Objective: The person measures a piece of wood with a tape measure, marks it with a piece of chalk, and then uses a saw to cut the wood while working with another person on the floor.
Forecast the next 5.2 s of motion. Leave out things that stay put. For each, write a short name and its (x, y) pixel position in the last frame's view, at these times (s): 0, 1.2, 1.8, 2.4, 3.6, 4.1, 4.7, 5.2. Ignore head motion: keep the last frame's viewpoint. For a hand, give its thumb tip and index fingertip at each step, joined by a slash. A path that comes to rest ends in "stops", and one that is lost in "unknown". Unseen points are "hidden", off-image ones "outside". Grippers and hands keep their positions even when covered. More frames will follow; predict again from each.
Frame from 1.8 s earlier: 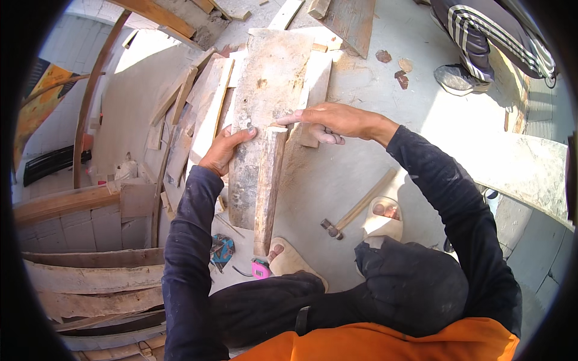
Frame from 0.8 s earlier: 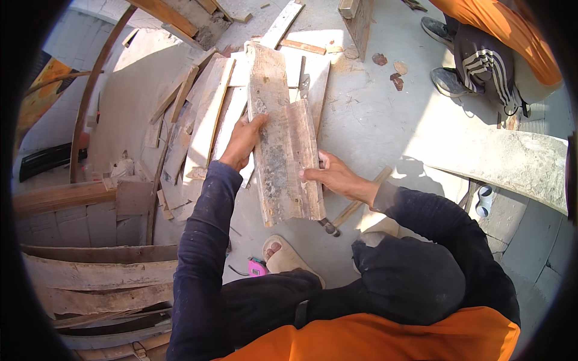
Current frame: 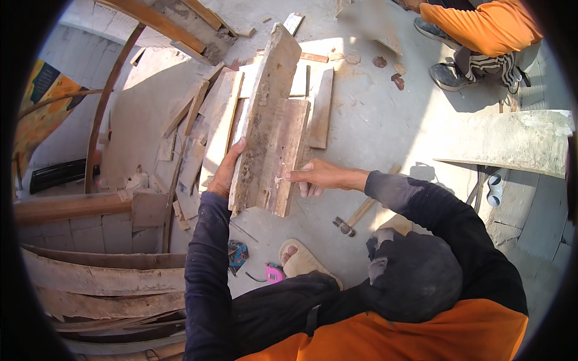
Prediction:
wide weathered plank with attached wooden block: (266, 131) (260, 116) (227, 124) (277, 106) (262, 173) (247, 167) (251, 181) (253, 182)
left hand: (244, 138)/(261, 138) (203, 126)/(214, 115) unknown
right hand: (286, 179)/(296, 184) (280, 147)/(277, 142) (255, 163)/(252, 163) (293, 138)/(293, 139) (283, 210)/(285, 175) (277, 220)/(270, 186) (279, 129)/(269, 87) (275, 137)/(265, 86)

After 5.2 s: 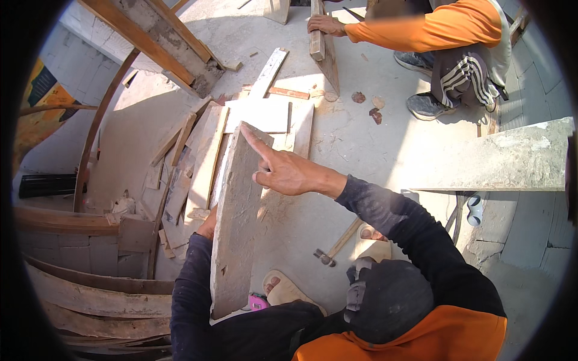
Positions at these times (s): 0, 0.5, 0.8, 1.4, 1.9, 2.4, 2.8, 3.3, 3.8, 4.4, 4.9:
wide weathered plank with attached wooden block: (237, 217) (236, 221) (239, 220) (233, 211) (217, 213) (208, 212) (238, 205) (277, 195) (284, 185) (262, 175) (238, 153)
left hand: (235, 198)/(243, 197) (231, 202)/(237, 201) (232, 204)/(238, 202) (226, 188)/(241, 187) (206, 191)/(241, 187) (200, 190)/(232, 182) (224, 184)/(237, 184) (246, 175)/(255, 181) (253, 180)/(255, 180) (237, 179)/(241, 178) (212, 164)/(217, 162)
right hand: (257, 176)/(248, 127) (300, 146)/(308, 96) (312, 94)/(318, 74) (263, 233)/(264, 228) (260, 246)/(261, 245) (257, 241)/(255, 233) (268, 226)/(262, 218) (289, 213)/(279, 219) (306, 198)/(296, 205) (311, 180)/(308, 163) (280, 136)/(274, 106)

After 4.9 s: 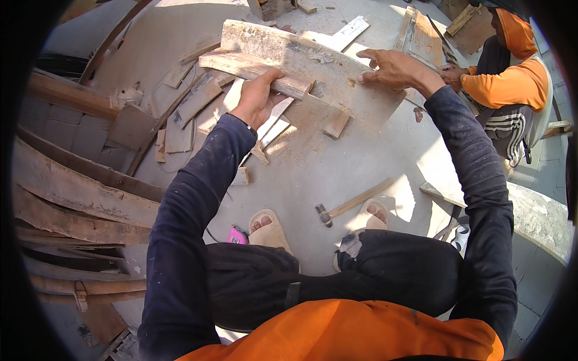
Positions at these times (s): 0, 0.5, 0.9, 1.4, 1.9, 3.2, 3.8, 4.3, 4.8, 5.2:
wide weathered plank with attached wooden block: (309, 74) (266, 16) (256, 38) (261, 40) (266, 36) (265, 36) (263, 37) (263, 38) (268, 31) (249, 39)
left hand: (280, 70)/(282, 72) (242, 23)/(244, 24) (233, 41)/(237, 43) (235, 43)/(242, 45) (241, 44)/(246, 44) (241, 47)/(246, 45) (238, 46)/(244, 46) (238, 48)/(243, 49) (241, 45)/(248, 46) (210, 57)/(216, 53)
right hand: (359, 80)/(361, 54) (353, 19)/(368, 27) (341, 37)/(345, 41) (342, 38)/(345, 39) (348, 38)/(352, 39) (351, 44)/(353, 46) (350, 44)/(351, 44) (349, 44)/(351, 45) (352, 47)/(355, 50) (347, 66)/(354, 68)

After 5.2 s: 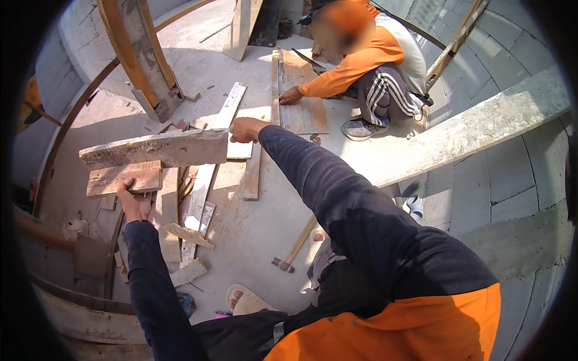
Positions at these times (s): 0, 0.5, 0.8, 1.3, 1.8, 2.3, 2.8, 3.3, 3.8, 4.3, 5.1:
wide weathered plank with attached wooden block: (152, 153) (177, 186) (192, 189) (196, 188) (198, 193) (195, 150) (191, 191) (199, 187) stops
left hand: (129, 179)/(133, 174) (152, 163)/(167, 157) (171, 160)/(183, 161) (178, 160)/(186, 166) (181, 162)/(188, 170) (177, 174)/(181, 176) (174, 163)/(182, 165) (182, 153)/(193, 156) (182, 154)/(192, 161) stops
right hand: (231, 142)/(239, 139) (194, 134)/(196, 152) (198, 133)/(190, 153) (203, 141)/(196, 158) (205, 143)/(202, 161) (96, 221)/(89, 193) (195, 103)/(204, 117) (210, 106)/(206, 123) (207, 108)/(205, 124) (203, 111)/(200, 128) (203, 113)/(200, 127)

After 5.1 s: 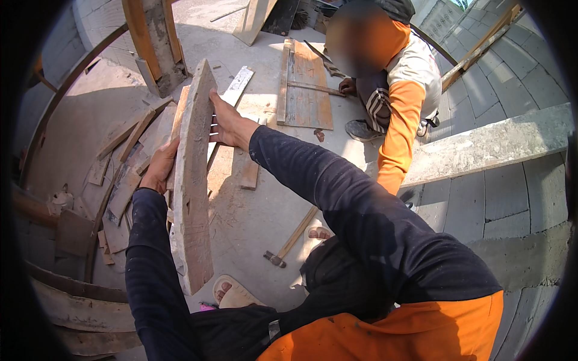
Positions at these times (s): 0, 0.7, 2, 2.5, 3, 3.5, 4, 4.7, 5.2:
wide weathered plank with attached wooden block: (192, 173) (188, 165) (182, 171) (181, 171) (183, 172) (186, 170) (202, 157) (211, 149) (203, 120)
left hand: (179, 136)/(187, 143) (173, 130)/(184, 134) (164, 133)/(174, 138) (165, 133)/(174, 136) (169, 133)/(178, 137) (172, 129)/(181, 136) (191, 127)/(192, 135) (189, 128)/(189, 134) (174, 137)/(178, 139)
right hand: (211, 90)/(204, 105) (226, 89)/(205, 106) (222, 83)/(194, 110) (224, 79)/(195, 109) (226, 80)/(196, 109) (225, 81)/(200, 108) (229, 82)/(209, 103) (223, 85)/(211, 98) (298, 154)/(299, 165)

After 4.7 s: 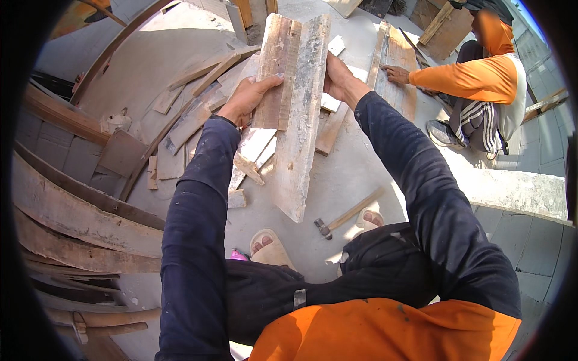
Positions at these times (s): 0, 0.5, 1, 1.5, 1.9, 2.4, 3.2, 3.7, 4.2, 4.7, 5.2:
wide weathered plank with attached wooden block: (296, 104) (290, 74) (301, 105) (304, 118) (302, 114) (315, 129) (263, 106) (299, 120) (295, 144) stops
short flat narrow wooden board: (331, 129) (331, 129) (331, 129) (331, 129) (331, 129) (331, 129) (328, 143) (317, 173) stops
hand saw: (413, 49) (413, 49) (413, 49) (413, 49) (413, 49) (413, 49) (413, 49) (413, 49) (413, 49) (356, 118) (362, 118)
left hand: (280, 77)/(276, 84) (257, 84)/(260, 86) (281, 117)/(282, 118) (293, 124)/(295, 136) (287, 139)/(284, 122) (297, 155)/(287, 141) (251, 144)/(234, 127) (277, 152)/(268, 135) (269, 169)/(268, 153) (277, 171)/(276, 153) (277, 163)/(274, 146)
right hand: (321, 46)/(305, 55) (376, 134)/(374, 144) (372, 123)/(371, 120) (396, 101)/(404, 106) (397, 113)/(401, 116) (382, 128)/(379, 126) (300, 160)/(302, 143) (342, 139)/(344, 138) (394, 112)/(397, 101) (386, 134)/(387, 128) (392, 139)/(399, 129)

